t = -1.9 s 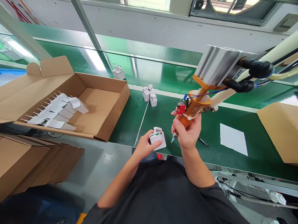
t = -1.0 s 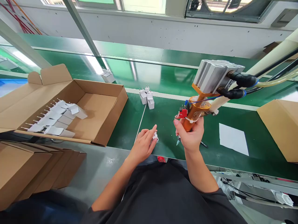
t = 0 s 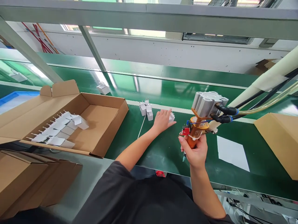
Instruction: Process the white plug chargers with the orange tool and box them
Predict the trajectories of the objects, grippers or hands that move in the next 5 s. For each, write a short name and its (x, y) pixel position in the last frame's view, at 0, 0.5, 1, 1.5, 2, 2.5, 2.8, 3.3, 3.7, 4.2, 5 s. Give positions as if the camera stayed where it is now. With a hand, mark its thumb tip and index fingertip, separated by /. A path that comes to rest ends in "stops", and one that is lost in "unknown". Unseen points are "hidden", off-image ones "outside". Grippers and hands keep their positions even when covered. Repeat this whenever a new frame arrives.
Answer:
orange pneumatic dispensing tool: (197, 126) (196, 127) (193, 125) (171, 117) (173, 119) (170, 117) (173, 117) (180, 118) (187, 119) (191, 122) (204, 131)
white plug charger: (150, 114) (150, 120) (147, 147) (151, 156) (154, 157) (156, 160) (158, 158) (153, 150) (153, 150) (156, 151) (165, 115)
left hand: (173, 120)/(170, 110) (148, 124)/(144, 109) (147, 151)/(147, 144) (153, 161)/(154, 154) (156, 163)/(156, 157) (160, 161)/(159, 155) (163, 161)/(160, 153) (158, 153)/(157, 146) (155, 151)/(158, 139) (157, 153)/(155, 146) (169, 117)/(167, 112)
right hand: (179, 138)/(187, 134) (178, 139)/(186, 133) (175, 140)/(183, 135) (145, 136)/(161, 129) (154, 137)/(162, 131) (144, 138)/(158, 131) (149, 136)/(159, 132) (161, 138)/(168, 131) (169, 138)/(177, 131) (175, 139)/(182, 134) (192, 145)/(195, 143)

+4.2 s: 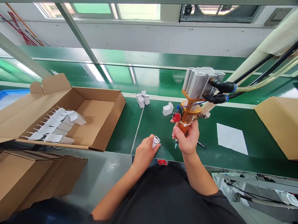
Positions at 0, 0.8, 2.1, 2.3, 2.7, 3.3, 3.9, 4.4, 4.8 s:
orange pneumatic dispensing tool: (190, 110) (203, 119) (201, 115) (199, 117) (194, 122) (172, 107) (172, 109) (170, 106) (172, 108)
white plug charger: (168, 110) (169, 109) (116, 84) stops
white plug charger: (156, 141) (170, 101) (113, 82) stops
white plug charger: (140, 101) (140, 101) (140, 112) (148, 143) (147, 146) (152, 147) (153, 150) (156, 151) (158, 149)
left hand: (157, 144)/(154, 137) (167, 108)/(165, 102) (146, 119)/(142, 99) (152, 151)/(156, 126) (152, 146)/(149, 132) (156, 150)/(155, 142) (157, 153)/(156, 146) (163, 153)/(161, 148) (167, 151)/(162, 143)
right hand: (174, 128)/(181, 123) (191, 133)/(194, 131) (191, 130)/(195, 126) unknown

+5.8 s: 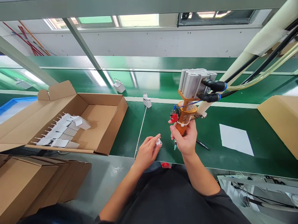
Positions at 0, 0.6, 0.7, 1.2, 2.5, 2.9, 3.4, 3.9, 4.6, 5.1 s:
orange pneumatic dispensing tool: (187, 110) (192, 114) (193, 114) (195, 114) (173, 110) (172, 111) (172, 109) (171, 108) (183, 106) (186, 110)
white plug charger: (158, 142) (166, 120) (168, 112) (165, 109) stops
white plug charger: (147, 101) (147, 101) (147, 101) (146, 99) (156, 147) (156, 149) (157, 150) (162, 149) (153, 140) (154, 142)
left hand: (159, 144)/(161, 135) (165, 128)/(163, 120) (167, 117)/(166, 110) (152, 101)/(141, 89) (160, 151)/(158, 143) (161, 153)/(160, 148) (162, 153)/(160, 148) (168, 151)/(164, 146) (158, 143)/(156, 138) (154, 144)/(154, 132)
right hand: (170, 127)/(178, 123) (177, 129)/(183, 124) (178, 129)/(185, 124) (182, 127)/(186, 121) (151, 129)/(165, 121) (156, 128)/(164, 123) (150, 129)/(164, 124) (151, 127)/(161, 123) (165, 126)/(173, 119) (169, 126)/(177, 121)

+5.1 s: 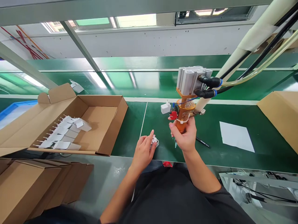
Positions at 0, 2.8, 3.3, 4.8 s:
white plug charger: (155, 141) (54, 102) stops
row of white plug chargers: (75, 124) (34, 142) (75, 127) (77, 126)
left hand: (155, 143)/(155, 132) (62, 126)/(65, 122) (66, 127)/(67, 123) (79, 130)/(67, 122)
right hand: (169, 125)/(177, 120) (64, 131)/(67, 122) (85, 125)/(85, 119) (88, 133)/(79, 109)

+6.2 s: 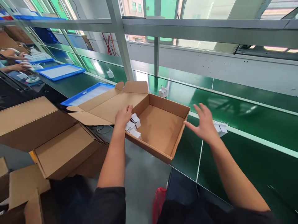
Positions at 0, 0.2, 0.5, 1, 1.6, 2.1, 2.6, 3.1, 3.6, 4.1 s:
bunch of white plug chargers: (133, 122) (133, 122) (134, 121) (134, 119) (135, 117) (216, 135) (224, 139) stops
white plug charger: (135, 133) (135, 133) (135, 133) (135, 133) (135, 133) (135, 133) (143, 134) (214, 163) (218, 161) (227, 163)

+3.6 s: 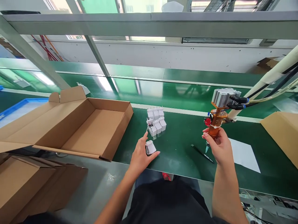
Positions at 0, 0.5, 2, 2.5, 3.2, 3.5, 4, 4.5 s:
orange pneumatic dispensing tool: (217, 118) (191, 116) (178, 114) (178, 113) (198, 119) (202, 119) (208, 121) (212, 124)
white plug charger: (150, 147) (159, 146) (164, 153) (166, 151) (162, 149) (163, 150) (177, 133) (181, 125)
white plug charger: (152, 129) (152, 129) (152, 129) (152, 129) (152, 129) (152, 129) (152, 129) (154, 136)
left hand: (156, 150)/(147, 131) (158, 148)/(158, 142) (170, 155)/(167, 149) (171, 155)/(168, 147) (165, 151)/(167, 139) (166, 150)/(165, 143) (177, 136)/(175, 129) (165, 127)/(155, 113)
right hand: (203, 133)/(206, 131) (177, 130)/(181, 128) (155, 131)/(166, 126) (159, 132)/(168, 127) (185, 133)/(187, 129) (187, 133)/(190, 131) (191, 137)/(194, 134) (195, 140)/(197, 135)

